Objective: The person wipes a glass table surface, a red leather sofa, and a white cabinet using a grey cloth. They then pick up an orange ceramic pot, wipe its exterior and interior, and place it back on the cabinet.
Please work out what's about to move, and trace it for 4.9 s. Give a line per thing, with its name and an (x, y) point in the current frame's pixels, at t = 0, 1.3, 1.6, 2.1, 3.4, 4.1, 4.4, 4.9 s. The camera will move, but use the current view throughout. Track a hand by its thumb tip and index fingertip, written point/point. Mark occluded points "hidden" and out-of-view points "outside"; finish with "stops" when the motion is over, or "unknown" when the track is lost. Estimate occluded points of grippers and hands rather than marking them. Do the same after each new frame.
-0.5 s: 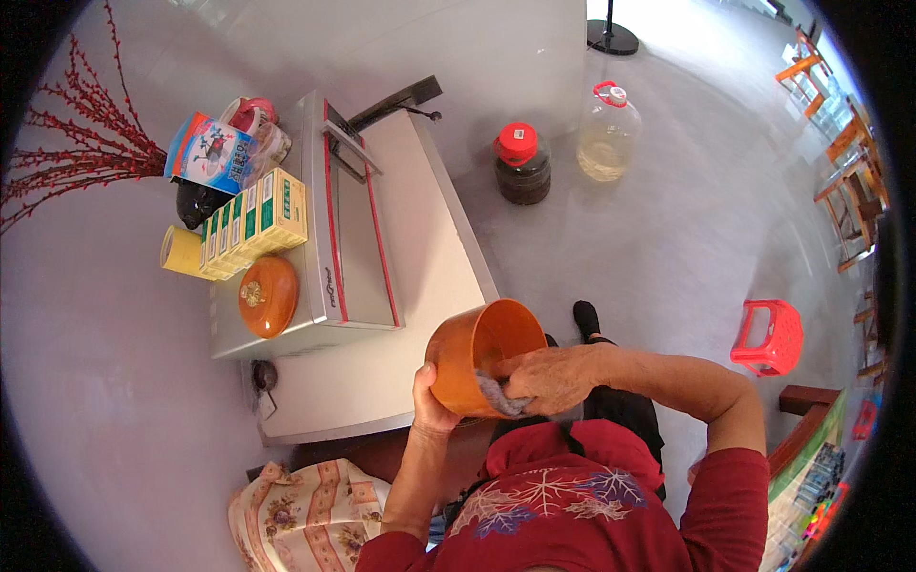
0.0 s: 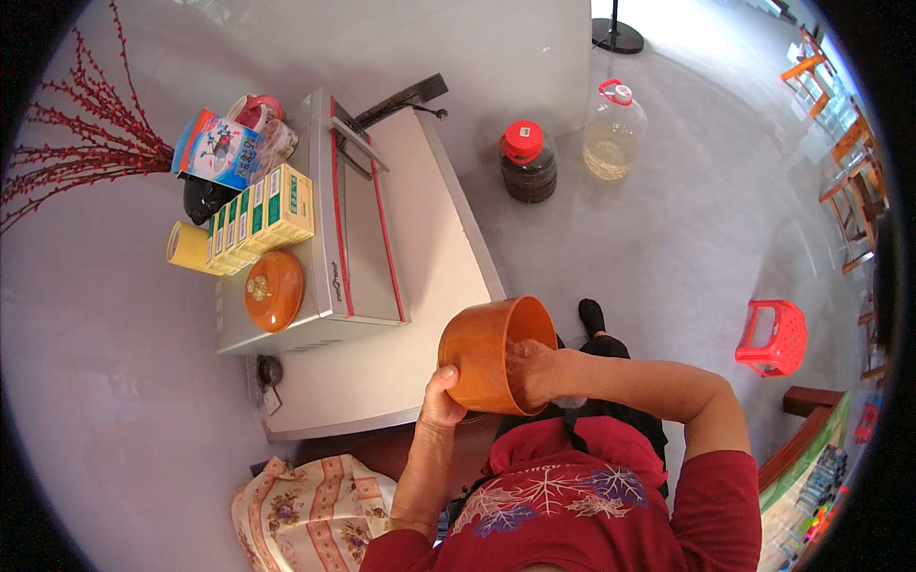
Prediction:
orange ceramic pot: (494, 356) (527, 370) (517, 322) (533, 380) (499, 289) (464, 327) (481, 306) (509, 354)
grey cloth: (568, 402) (478, 312) (467, 359) (489, 311) (456, 335) (488, 271) (468, 360) (472, 275)
left hand: (445, 368)/(469, 335) (528, 381)/(475, 318) (524, 383)/(508, 333) (521, 428)/(455, 324) (513, 352)/(492, 315) (460, 355)/(453, 319) (439, 366)/(443, 332) (463, 386)/(476, 342)
right hand: (497, 395)/(481, 376) (495, 337)/(486, 301) (492, 408)/(488, 384) (509, 311)/(497, 314) (482, 373)/(483, 326) (494, 330)/(485, 293) (469, 412)/(450, 381) (506, 272)/(490, 279)

